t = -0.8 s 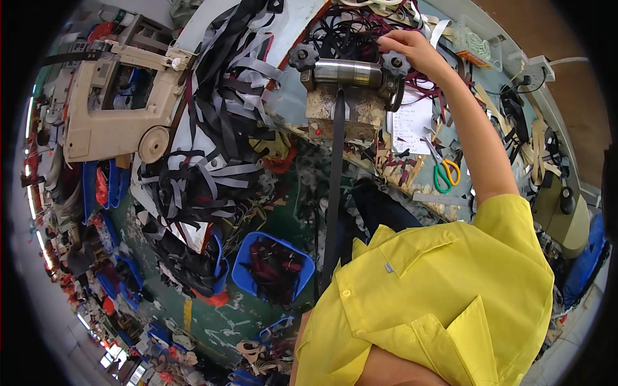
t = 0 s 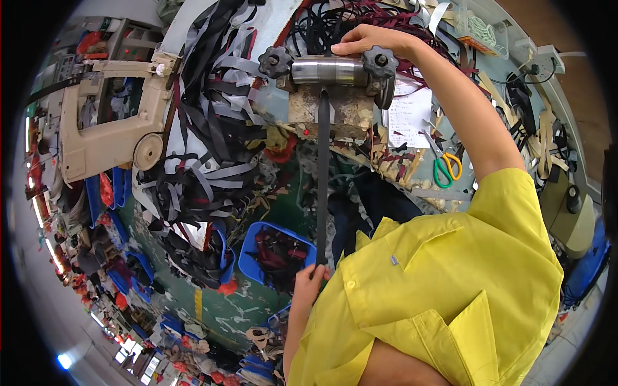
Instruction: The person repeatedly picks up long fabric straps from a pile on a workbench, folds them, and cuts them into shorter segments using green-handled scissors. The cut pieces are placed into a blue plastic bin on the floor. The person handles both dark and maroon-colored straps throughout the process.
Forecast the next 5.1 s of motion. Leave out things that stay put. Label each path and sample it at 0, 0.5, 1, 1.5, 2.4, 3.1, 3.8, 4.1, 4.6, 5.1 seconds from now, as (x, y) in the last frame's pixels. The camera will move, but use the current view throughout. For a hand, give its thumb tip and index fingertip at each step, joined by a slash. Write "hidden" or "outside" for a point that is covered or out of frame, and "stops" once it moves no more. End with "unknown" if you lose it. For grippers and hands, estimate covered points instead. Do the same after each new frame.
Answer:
dark fabric strap: (323, 179) (322, 144) hidden hidden hidden hidden hidden hidden hidden hidden
dark fabric strap: hidden hidden hidden (287, 212) (355, 216) (344, 216) (340, 206) (325, 142) (326, 182) (345, 213)
small metal folding guide: (324, 106) (324, 106) (324, 106) (324, 106) (318, 110) (340, 198) (351, 183) (326, 113) (331, 108) (331, 108)
left hand: (323, 267)/(326, 274) (323, 188)/(332, 195) (333, 181)/(325, 176) (247, 197)/(279, 165) (312, 113)/(312, 112) (340, 225)/(340, 210) (333, 209)/(339, 205) (321, 122)/(331, 132) (313, 265)/(318, 271) (319, 308)/(323, 313)
right hand: (333, 52)/(344, 55) (327, 57)/(339, 61) (315, 55)/(334, 63) (447, 75)/(454, 63) (378, 206)/(379, 201) (346, 206)/(349, 201) (352, 168)/(344, 172) (386, 144)/(380, 134) (385, 145)/(381, 147) (409, 102)/(407, 98)

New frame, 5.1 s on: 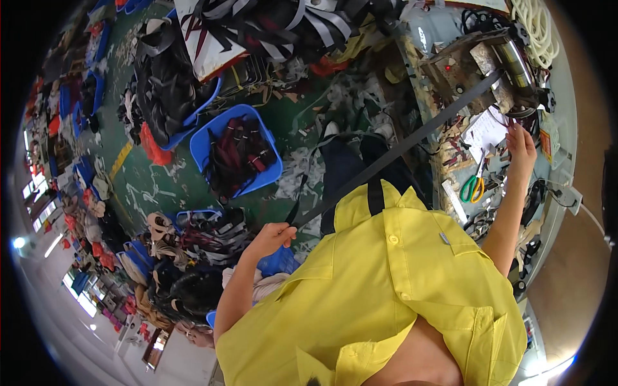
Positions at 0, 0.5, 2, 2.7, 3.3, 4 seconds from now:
dark fabric strap: (396, 152) (387, 163) (401, 137) (444, 113) (441, 108) (489, 77)
left hand: (293, 230)/(291, 239) (280, 238)/(278, 246) (244, 226)/(242, 225) (396, 155)/(391, 168) (397, 156)/(396, 166) (485, 86)/(480, 102)
right hand: (518, 129)/(515, 125) (508, 130)/(504, 127) (395, 126)/(374, 129) (431, 183)/(431, 163) (531, 68)/(521, 71) (516, 58)/(505, 62)

